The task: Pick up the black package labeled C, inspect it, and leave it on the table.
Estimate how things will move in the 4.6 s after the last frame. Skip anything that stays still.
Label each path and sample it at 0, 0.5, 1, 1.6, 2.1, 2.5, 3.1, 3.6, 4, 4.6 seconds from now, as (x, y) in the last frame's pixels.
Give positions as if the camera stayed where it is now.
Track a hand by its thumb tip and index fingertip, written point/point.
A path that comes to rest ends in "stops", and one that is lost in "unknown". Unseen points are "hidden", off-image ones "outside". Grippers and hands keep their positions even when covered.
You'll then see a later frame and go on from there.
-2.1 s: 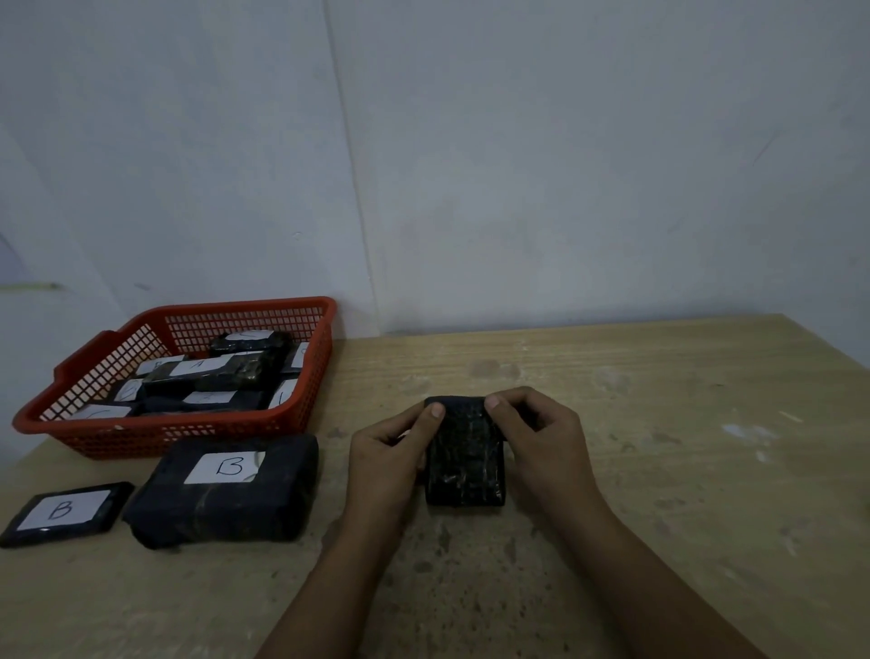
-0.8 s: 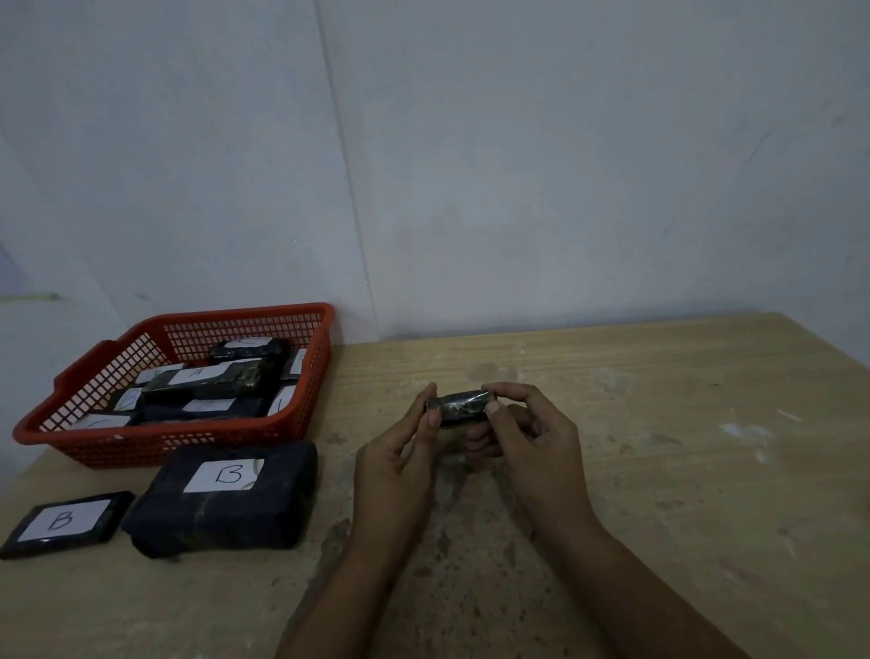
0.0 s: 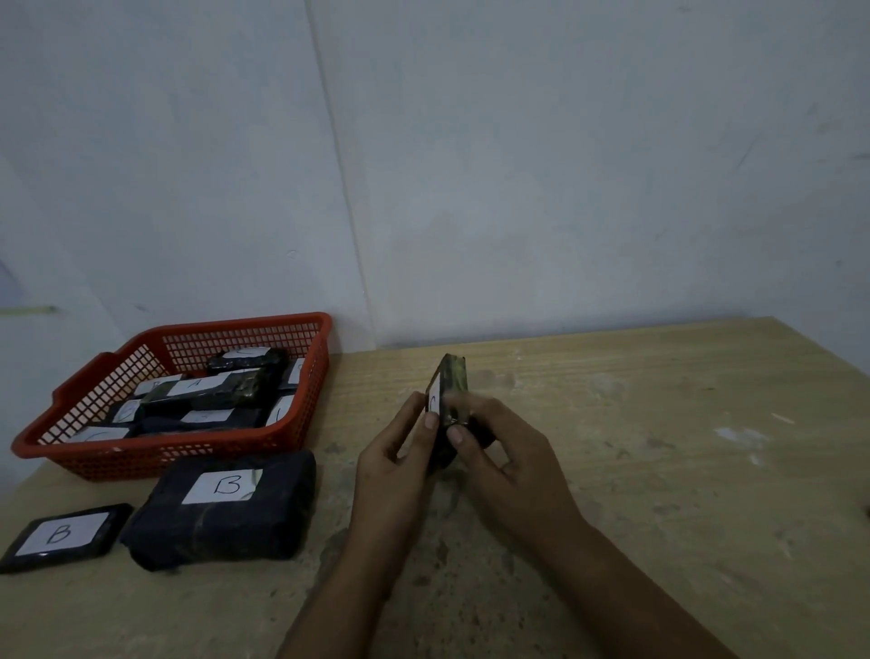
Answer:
black package labeled C: (447, 405) (427, 405) (451, 411) (455, 428) (458, 426) (454, 428) (452, 415) (445, 407) (448, 415) (453, 412)
left hand: (434, 417)/(420, 389) (437, 422)/(421, 395) (460, 451)/(427, 386) (456, 438)/(452, 401) (455, 447)/(446, 394) (453, 428)/(445, 389) (432, 410)/(446, 386) (433, 431)/(424, 386) (437, 426)/(430, 394) (440, 425)/(435, 397)
right hand: (457, 426)/(451, 391) (453, 434)/(450, 418) (461, 426)/(467, 397) (462, 425)/(468, 396) (465, 421)/(472, 381) (461, 436)/(465, 388) (458, 430)/(472, 368) (454, 445)/(465, 383) (463, 434)/(465, 398) (472, 432)/(470, 409)

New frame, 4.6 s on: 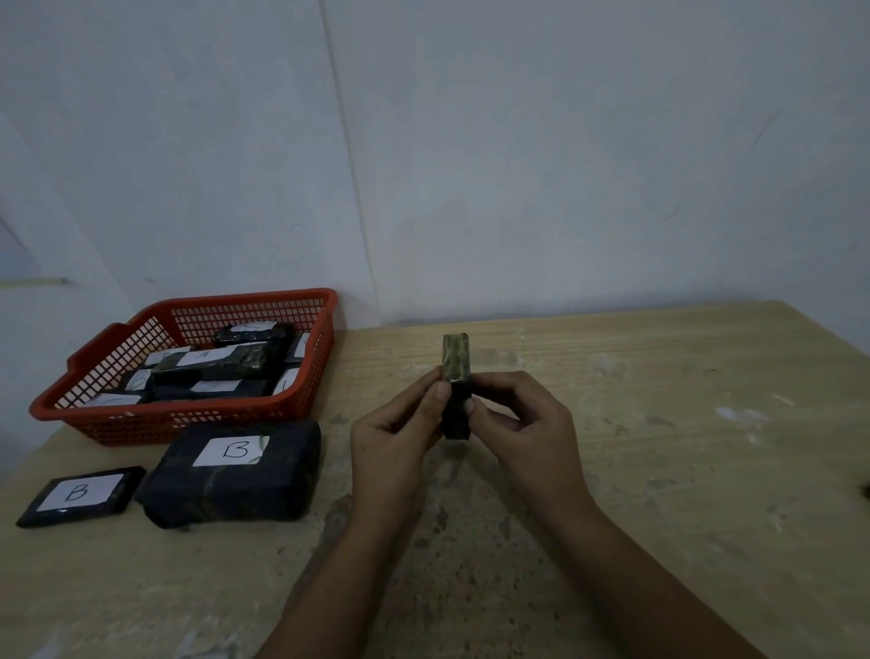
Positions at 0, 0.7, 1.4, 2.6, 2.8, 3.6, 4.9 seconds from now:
black package labeled C: (455, 385) (475, 368) (472, 394) (458, 387) (470, 384) (438, 401) (177, 530)
left hand: (442, 396)/(438, 370) (463, 403)/(447, 366) (463, 403)/(456, 367) (442, 394)/(407, 352) (439, 395)/(411, 352) (401, 375)/(392, 360) (21, 546)/(56, 522)
right hand: (473, 404)/(471, 382) (480, 388)/(494, 372) (470, 393)/(483, 368) (463, 409)/(475, 347) (473, 401)/(499, 357) (442, 428)/(475, 367) (128, 628)/(172, 490)

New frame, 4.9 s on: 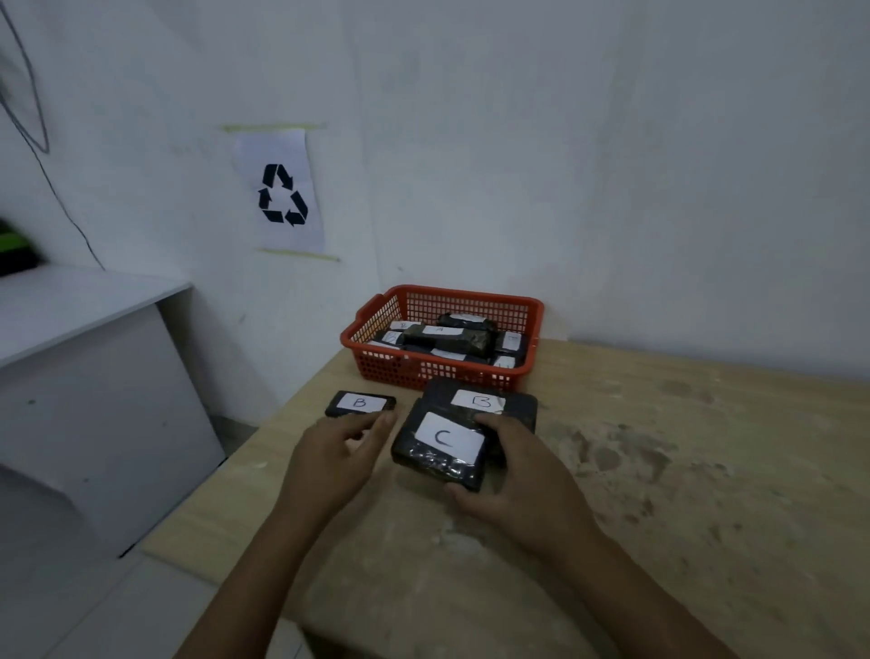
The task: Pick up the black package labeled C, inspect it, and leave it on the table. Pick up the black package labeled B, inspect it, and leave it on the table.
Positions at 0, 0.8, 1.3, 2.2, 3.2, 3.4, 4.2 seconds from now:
black package labeled C: (442, 444) (347, 444) (360, 449) stops
small black package labeled B: outside outside outside outside (810, 496) (719, 455) (692, 429)
left hand: (389, 414)/(390, 410) (318, 482)/(295, 427) (368, 456)/(344, 393) outside/(826, 462) outside (759, 432)/(765, 431) (738, 443)/(741, 440)
right hand: (447, 487)/(472, 408) (344, 467)/(380, 406) (412, 439)/(429, 393) outside outside (807, 483)/(824, 443) (776, 457)/(767, 436)

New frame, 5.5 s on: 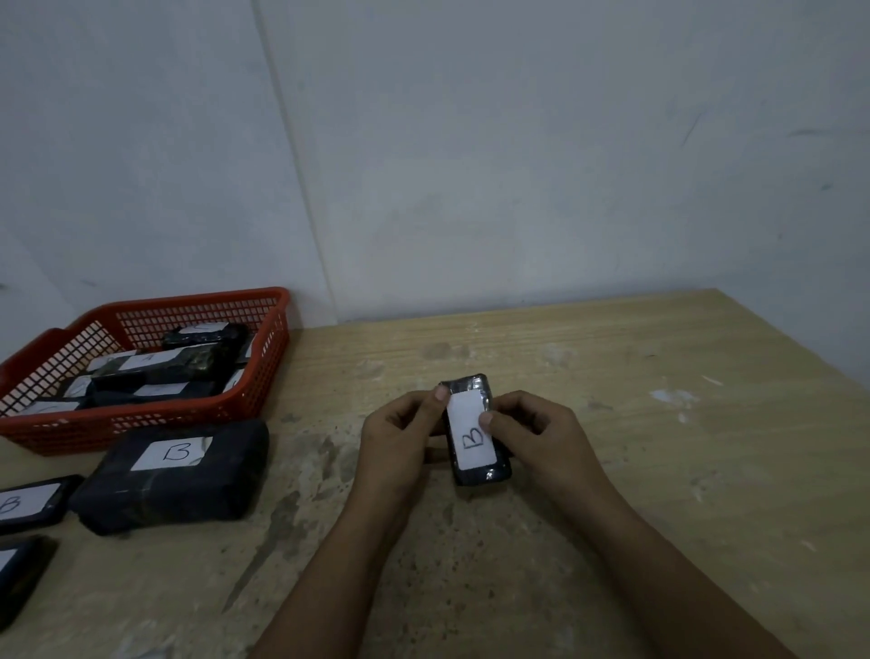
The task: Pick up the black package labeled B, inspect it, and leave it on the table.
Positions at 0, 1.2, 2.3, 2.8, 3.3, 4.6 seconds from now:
small black package labeled B: (474, 429) (473, 383) (481, 396) (479, 450) (482, 423) (495, 381)
left hand: (440, 390)/(455, 396) (452, 400)/(453, 368) (457, 402)/(459, 383) (454, 395)/(468, 403) (455, 399)/(460, 395) (475, 406)/(472, 401)
right hand: (487, 412)/(482, 416) (500, 405)/(498, 383) (502, 410)/(500, 394) (500, 402)/(491, 408) (502, 394)/(496, 376) (487, 425)/(483, 405)

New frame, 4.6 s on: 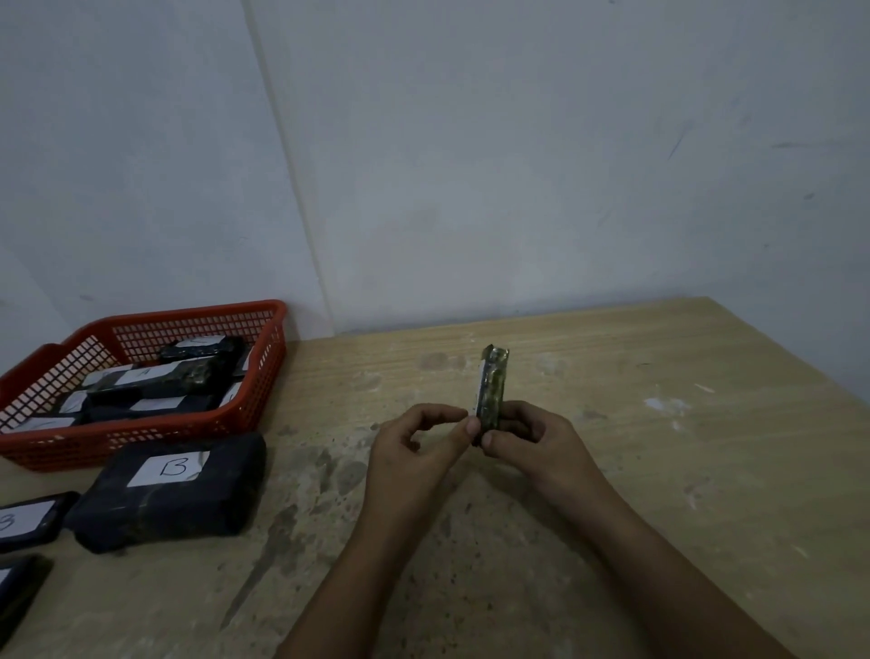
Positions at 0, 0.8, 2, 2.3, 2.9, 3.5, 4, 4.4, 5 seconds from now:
small black package labeled B: (491, 393) (460, 426) (483, 442) (486, 407) (466, 389) (471, 389) (466, 407) (487, 432) (492, 438)
left hand: (471, 417)/(469, 412) (445, 390)/(449, 385) (482, 434)/(491, 406) (487, 435)/(475, 378) (460, 412)/(466, 368) (475, 418)/(442, 360) (474, 412)/(461, 378) (496, 439)/(489, 394) (490, 423)/(485, 389)
right hand: (484, 436)/(479, 416) (466, 462)/(455, 446) (499, 414)/(491, 385) (492, 425)/(494, 375) (488, 422)/(486, 366) (484, 418)/(486, 387) (480, 437)/(478, 405) (493, 420)/(488, 389) (516, 408)/(492, 387)

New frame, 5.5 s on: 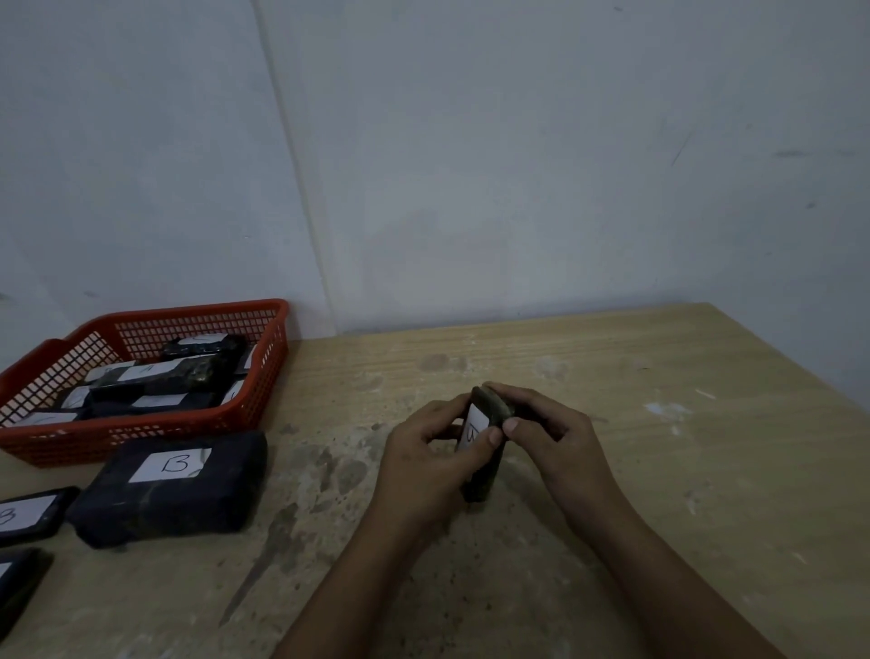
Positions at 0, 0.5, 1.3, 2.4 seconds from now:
small black package labeled B: (483, 440) (493, 444) (469, 439) (145, 601)
left hand: (495, 427)/(482, 385) (471, 425)/(454, 377) (441, 425)/(429, 418) outside/(54, 598)
right hand: (507, 419)/(493, 385) (520, 403)/(521, 409) (465, 472)/(478, 421) (144, 641)/(165, 556)

